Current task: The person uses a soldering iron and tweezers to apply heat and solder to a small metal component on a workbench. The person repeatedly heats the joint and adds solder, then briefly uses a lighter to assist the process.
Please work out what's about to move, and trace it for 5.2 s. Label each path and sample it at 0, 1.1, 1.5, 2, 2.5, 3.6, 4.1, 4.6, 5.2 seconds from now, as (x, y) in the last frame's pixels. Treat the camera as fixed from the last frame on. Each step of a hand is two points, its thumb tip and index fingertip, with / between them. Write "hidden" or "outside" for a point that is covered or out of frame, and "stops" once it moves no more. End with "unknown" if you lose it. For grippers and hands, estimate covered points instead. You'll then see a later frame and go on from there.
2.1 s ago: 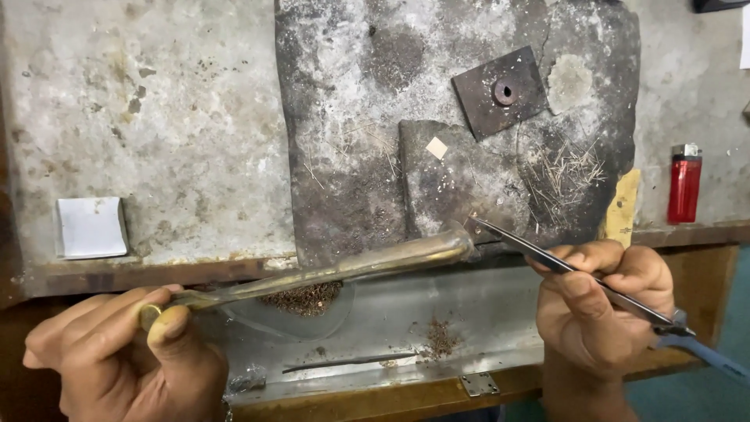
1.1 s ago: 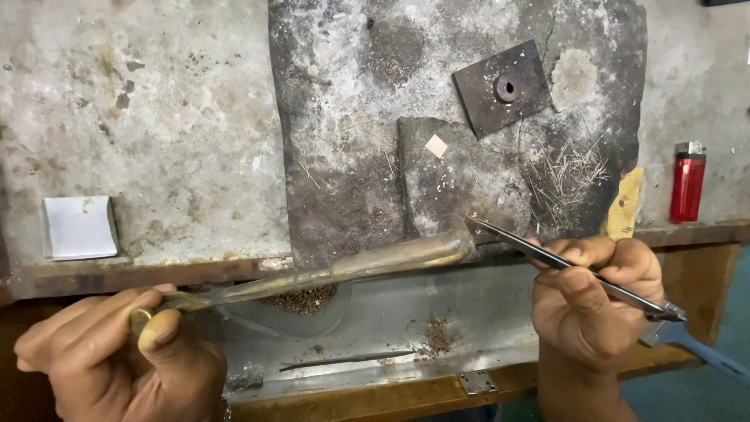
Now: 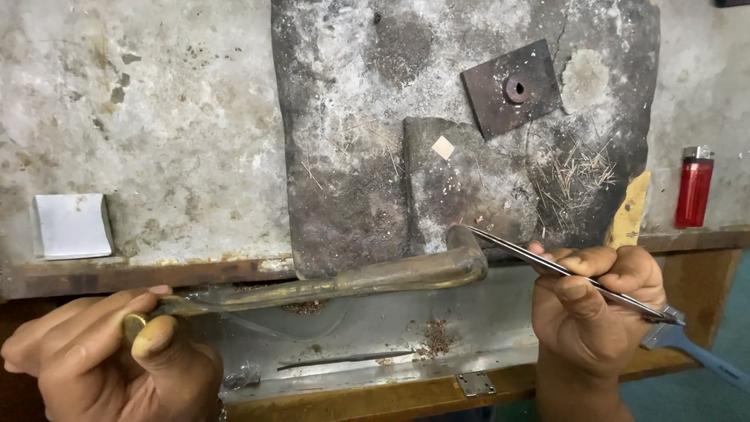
brass gas soldering torch: (316, 287) (302, 278) (269, 279) (269, 280) (293, 277) (328, 269) (323, 263) (343, 268) (354, 269)
long steel tweezers: (571, 274) (571, 275) (570, 273) (521, 348) (641, 322) (610, 267) (600, 268) (599, 268) (596, 275)
left hand: (158, 309)/(146, 307) (140, 304)/(146, 296) (99, 326)/(95, 314) (98, 335)/(99, 322) (143, 318)/(140, 309) (186, 303)/(166, 300) (188, 295)/(168, 290) (202, 295)/(182, 288) (207, 296)/(189, 289)
right hand: (575, 290)/(607, 280) (576, 289)/(607, 280) (577, 288)/(607, 278) (493, 343)/(525, 353) (602, 314)/(678, 334) (611, 273)/(648, 273) (596, 272)/(632, 274) (602, 275)/(633, 278) (594, 282)/(626, 284)

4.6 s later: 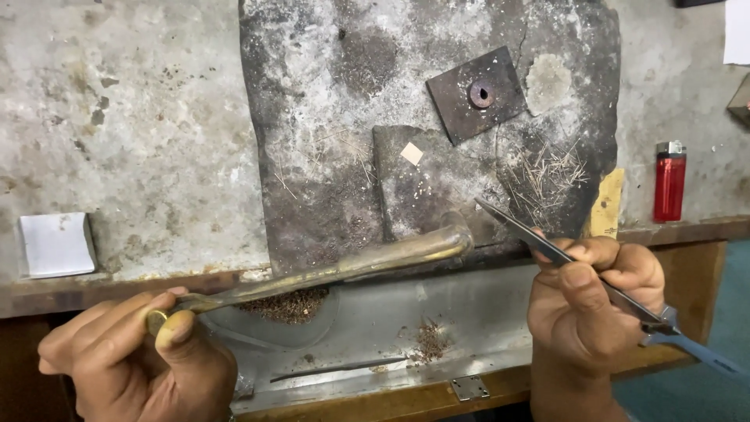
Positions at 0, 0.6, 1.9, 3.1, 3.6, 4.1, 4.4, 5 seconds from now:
brass gas soldering torch: (321, 275) (332, 276) (331, 275) (277, 283) (248, 275) (108, 245) (108, 254) (166, 260)
long steel tweezers: (574, 265) (571, 271) (568, 269) (578, 342) (580, 388) (490, 309) (468, 284) (639, 278)
thin short metal wire: hidden hidden hidden hidden hidden (363, 185) (346, 178) (440, 212)
left hand: (178, 308)/(160, 301) (183, 308)/(167, 302) (183, 303)/(168, 298) (131, 347)/(113, 335) (75, 364)/(83, 345) outside outside outside
right hand: (577, 271)/(607, 273) (570, 278)/(600, 279) (570, 278)/(599, 277) (557, 340)/(596, 340) (543, 384)/(584, 386) (429, 276)/(491, 307) (413, 241)/(466, 279) (619, 301)/(648, 301)

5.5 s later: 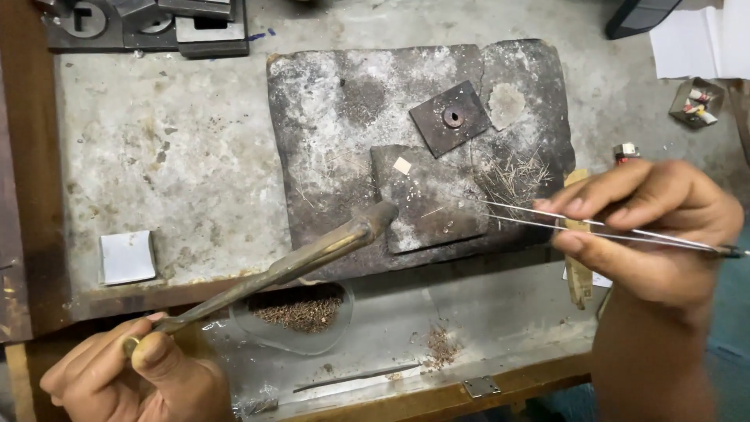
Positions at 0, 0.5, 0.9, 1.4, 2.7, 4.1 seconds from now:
brass gas soldering torch: (272, 273) (296, 281) (296, 279) (313, 278) (292, 277) (301, 276)
long steel tweezers: (609, 230) (551, 263) (542, 267) (531, 271) (562, 191) (543, 266)
thin short metal wire: (431, 212) (431, 212) (431, 212) (431, 212) (431, 212) (448, 235)
left hand: (145, 330)/(157, 324) (176, 316)/(178, 317) (178, 312)/(179, 314) (202, 305)/(190, 313) (174, 314)/(170, 318) (184, 313)/(175, 319)
right hand: (562, 252)/(608, 234) (539, 273)/(579, 268) (527, 278)/(564, 271) (519, 284)/(551, 271) (528, 181)/(572, 189) (541, 274)/(568, 268)

